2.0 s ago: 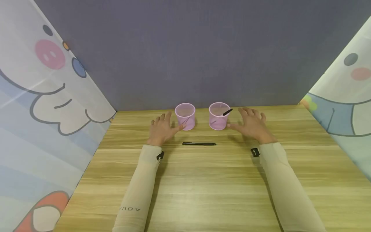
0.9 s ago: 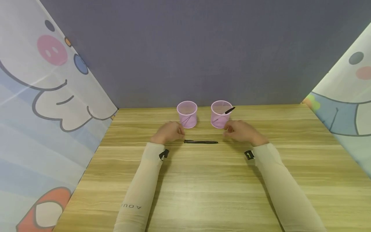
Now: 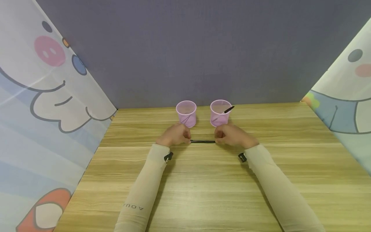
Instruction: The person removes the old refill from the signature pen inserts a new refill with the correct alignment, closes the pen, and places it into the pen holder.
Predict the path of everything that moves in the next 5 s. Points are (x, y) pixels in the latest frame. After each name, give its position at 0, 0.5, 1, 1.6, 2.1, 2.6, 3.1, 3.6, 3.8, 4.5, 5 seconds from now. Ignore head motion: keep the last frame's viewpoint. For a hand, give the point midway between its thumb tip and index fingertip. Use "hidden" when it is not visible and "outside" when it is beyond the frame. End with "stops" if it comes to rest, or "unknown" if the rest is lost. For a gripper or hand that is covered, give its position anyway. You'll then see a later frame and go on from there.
black pen barrel: (195, 142) (195, 141) (195, 140) (195, 135) (195, 133) stops
black pen grip section with refill: (212, 142) (211, 142) (211, 140) (212, 134) (212, 133) stops
left hand: (189, 143) (189, 144) (189, 143) (190, 138) (190, 136) (189, 134) stops
right hand: (217, 142) (216, 145) (216, 141) (215, 136) (216, 134) (217, 134) stops

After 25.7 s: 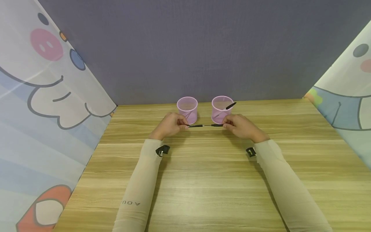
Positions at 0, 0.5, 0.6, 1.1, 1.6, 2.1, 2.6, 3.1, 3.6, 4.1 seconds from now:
black pen barrel: (192, 126) (191, 125) (191, 125) (190, 125) (190, 127) (188, 129) (188, 132) stops
left hand: (187, 129) (186, 128) (186, 128) (185, 128) (184, 129) (184, 131) (183, 134) stops

